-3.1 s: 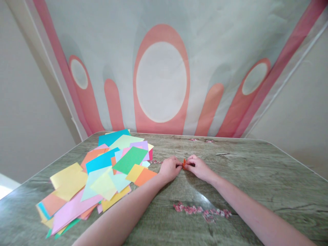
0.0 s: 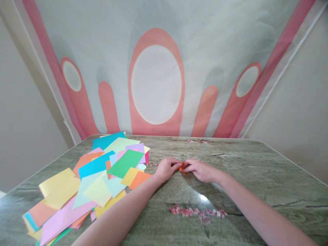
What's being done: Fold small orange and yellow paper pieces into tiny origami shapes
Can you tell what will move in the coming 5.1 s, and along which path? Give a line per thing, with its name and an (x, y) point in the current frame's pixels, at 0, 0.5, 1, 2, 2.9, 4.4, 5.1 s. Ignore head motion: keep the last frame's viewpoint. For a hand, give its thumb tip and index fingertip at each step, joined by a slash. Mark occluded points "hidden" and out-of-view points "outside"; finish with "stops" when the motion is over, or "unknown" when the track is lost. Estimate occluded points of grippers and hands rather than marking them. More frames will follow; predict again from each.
right hand: (191, 171)/(181, 174) (191, 171)/(181, 174) (190, 172)/(182, 175) (191, 171)/(181, 174) (189, 173)/(184, 176) (182, 168)/(181, 169) (184, 167)/(181, 169)

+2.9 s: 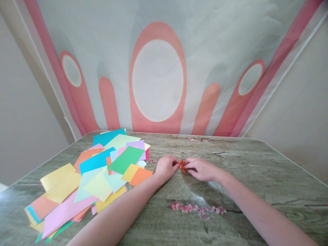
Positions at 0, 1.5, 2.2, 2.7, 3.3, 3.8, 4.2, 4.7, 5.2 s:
right hand: (189, 171)/(184, 173) (182, 165)/(181, 166) (184, 164)/(181, 166) (183, 167)/(180, 167) (191, 170)/(180, 170) (190, 171)/(178, 169) (193, 174)/(182, 175) (199, 176)/(181, 176) (197, 176)/(181, 176)

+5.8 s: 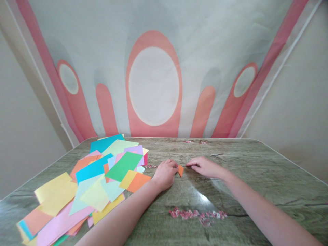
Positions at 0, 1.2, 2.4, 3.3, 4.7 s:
left hand: (175, 172)/(180, 172) (179, 172)/(181, 173) (179, 172)/(181, 172) (182, 173)/(179, 168) (182, 173)/(182, 170)
right hand: (193, 167)/(185, 168) (185, 168)/(185, 169) (185, 171)/(180, 172) (184, 167)/(184, 170) (184, 167)/(184, 167)

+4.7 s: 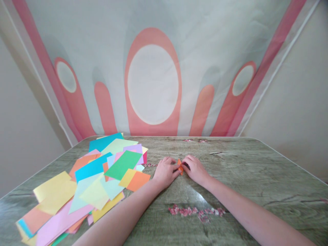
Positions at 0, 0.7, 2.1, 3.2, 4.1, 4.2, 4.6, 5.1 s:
right hand: (183, 165)/(183, 165) (181, 168)/(182, 171) (182, 171)/(182, 171) (183, 172)/(182, 172) (191, 174)/(184, 171) (190, 171)/(185, 171) (189, 166)/(180, 167) (188, 168)/(180, 168)

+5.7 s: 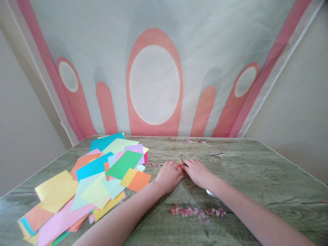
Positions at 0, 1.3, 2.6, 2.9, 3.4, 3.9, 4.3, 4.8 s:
left hand: (185, 177)/(182, 172) (186, 180)/(185, 175) (187, 188)/(183, 180) (188, 188)/(184, 180) (188, 189)/(185, 179) (187, 184)/(186, 175) (187, 184)/(184, 174) (187, 184)/(183, 176)
right hand: (186, 170)/(182, 168) (194, 172)/(182, 171) (185, 172)/(181, 167) (184, 172)/(181, 166) (184, 167)/(180, 161) (199, 169)/(182, 163) (188, 169)/(182, 165) (189, 170)/(183, 165)

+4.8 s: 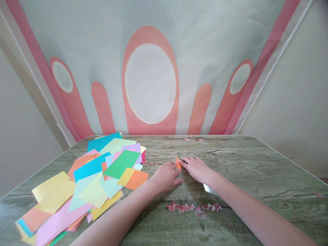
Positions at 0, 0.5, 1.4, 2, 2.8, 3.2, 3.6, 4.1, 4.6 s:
left hand: (184, 181)/(180, 174) (183, 181)/(180, 174) (174, 166)/(176, 161) (178, 170)/(181, 162) (178, 169)/(180, 166) (176, 165)/(177, 165) (174, 164)/(175, 165) (174, 163)/(172, 166) (173, 163)/(173, 160)
right hand: (186, 167)/(180, 163) (188, 166)/(179, 159) (181, 164)/(178, 163) (181, 165)/(177, 165) (187, 165)/(178, 165) (183, 166)/(177, 166) (178, 166)/(177, 164) stops

